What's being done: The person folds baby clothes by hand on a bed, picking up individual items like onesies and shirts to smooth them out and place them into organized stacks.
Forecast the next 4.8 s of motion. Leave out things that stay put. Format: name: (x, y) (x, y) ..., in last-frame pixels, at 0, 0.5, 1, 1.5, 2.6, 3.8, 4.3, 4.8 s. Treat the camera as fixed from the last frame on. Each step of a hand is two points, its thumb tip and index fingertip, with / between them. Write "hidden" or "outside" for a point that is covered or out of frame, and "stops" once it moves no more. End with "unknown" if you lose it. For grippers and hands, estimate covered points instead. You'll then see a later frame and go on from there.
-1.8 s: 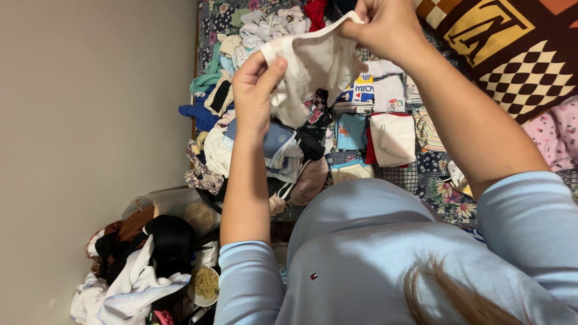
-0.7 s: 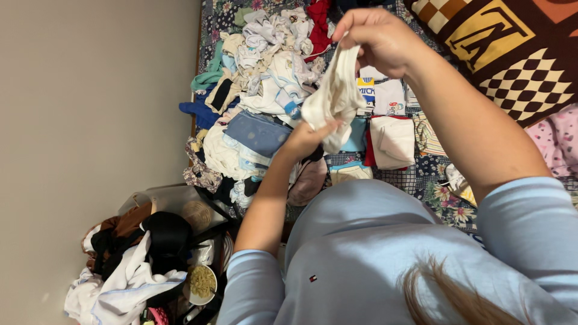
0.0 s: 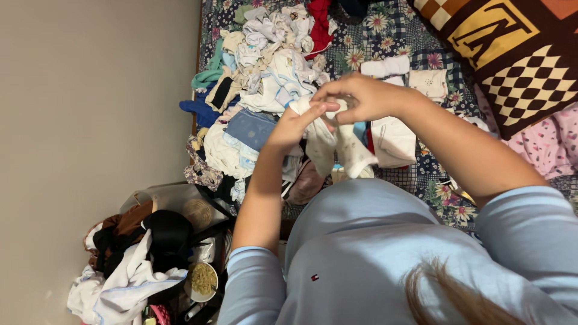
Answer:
white patterned baby garment: (336, 140) (320, 126) (327, 137) (321, 139) (319, 133) (316, 133) (339, 150) (332, 141)
left hand: (322, 107)/(334, 106) (313, 107)/(327, 106) (301, 106)/(313, 100) (294, 99)/(311, 92) (323, 120)/(321, 105) (325, 123)/(318, 106) (320, 136)/(323, 133) (320, 130)/(323, 123)
right hand: (338, 120)/(315, 104) (337, 115)/(338, 109) (339, 118)/(336, 116) (332, 136)/(330, 131) (334, 121)/(329, 119) (331, 125)/(329, 122) (341, 131)/(335, 128) (339, 131)/(333, 122)

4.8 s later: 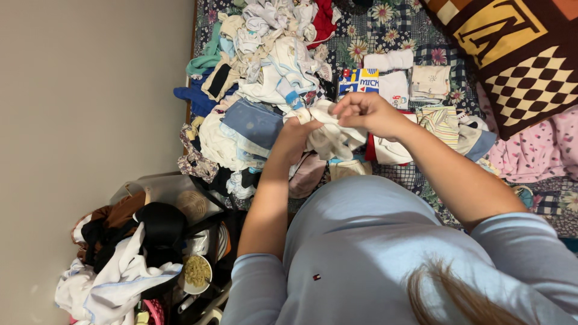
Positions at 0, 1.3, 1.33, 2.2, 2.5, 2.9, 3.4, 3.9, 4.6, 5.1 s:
white patterned baby garment: (332, 134) (334, 141) (334, 141) (330, 126) (342, 135) (330, 129) (336, 132) (321, 128) (317, 127) (335, 134)
left hand: (321, 122)/(324, 115) (329, 130)/(326, 120) (328, 129)/(326, 119) (323, 116)/(324, 99) (332, 127)/(331, 118) (320, 116)/(328, 113) (333, 131)/(327, 114) (325, 125)/(321, 109) (316, 121)/(314, 107) (328, 145)/(330, 137)
right hand: (341, 123)/(335, 114) (339, 124)/(331, 111) (339, 125)/(331, 111) (346, 112)/(340, 116) (347, 112)/(341, 112) (345, 118)/(342, 110) (347, 122)/(341, 110) (336, 125)/(331, 106) (331, 121)/(326, 90) (336, 104)/(336, 111)

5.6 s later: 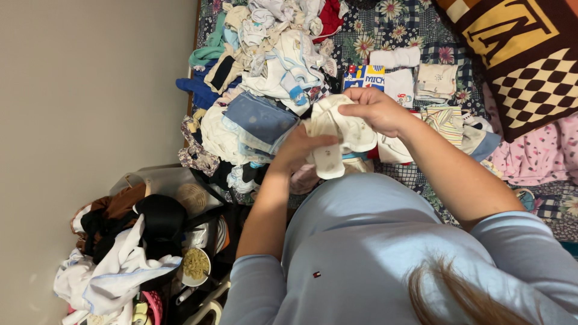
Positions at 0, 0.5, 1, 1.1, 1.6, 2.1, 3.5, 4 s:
white patterned baby garment: (338, 131) (332, 134) (329, 136) (330, 137) (326, 140) (322, 138) (300, 150) (281, 153)
left hand: (332, 138)/(333, 128) (323, 134)/(327, 127) (322, 128)/(327, 122) (322, 129)/(327, 123) (320, 132)/(324, 128) (316, 132)/(318, 128) (296, 138)/(296, 138) (282, 144)/(283, 150)
right hand: (342, 109)/(341, 110) (345, 130)/(326, 102) (338, 135)/(326, 103) (338, 134)/(326, 102) (334, 142)/(321, 109) (331, 142)/(318, 109) (314, 147)/(307, 141) (293, 150)/(290, 146)

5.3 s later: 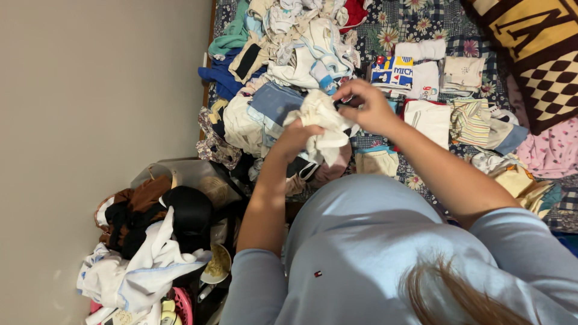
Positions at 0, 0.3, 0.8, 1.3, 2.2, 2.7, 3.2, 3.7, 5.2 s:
white patterned baby garment: (322, 125) (314, 114) (294, 106) stops
small white baby mitten: hidden hidden (323, 105) (328, 108) (320, 111) (326, 108) (324, 108) (323, 115) (299, 96)
left hand: (322, 130)/(326, 123) (315, 122)/(320, 113) (295, 115)/(292, 130) (304, 117)/(308, 118) (311, 115)/(308, 109) (313, 115)/(309, 109) (315, 113)/(310, 108) (310, 114)/(308, 111) (289, 99)/(294, 99)
right hand: (341, 112)/(336, 98) (333, 130)/(325, 108) (331, 101)/(322, 96) (337, 100)/(323, 99) (344, 117)/(324, 102) (334, 103)/(328, 98) (332, 107)/(324, 102) (330, 113)/(321, 109) (330, 166)/(313, 155)

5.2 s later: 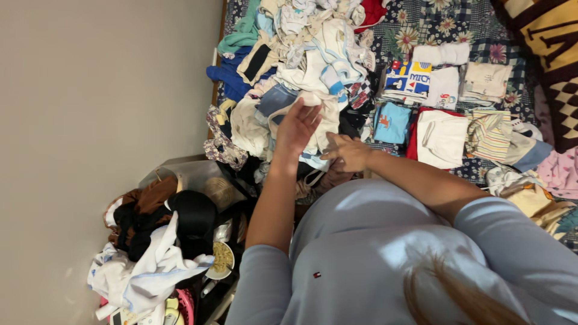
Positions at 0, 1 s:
small white baby mitten: (310, 98) (335, 117)
left hand: (299, 102)/(305, 101) (322, 112)/(327, 114)
right hand: (338, 171)/(321, 159) (332, 122)/(323, 108)

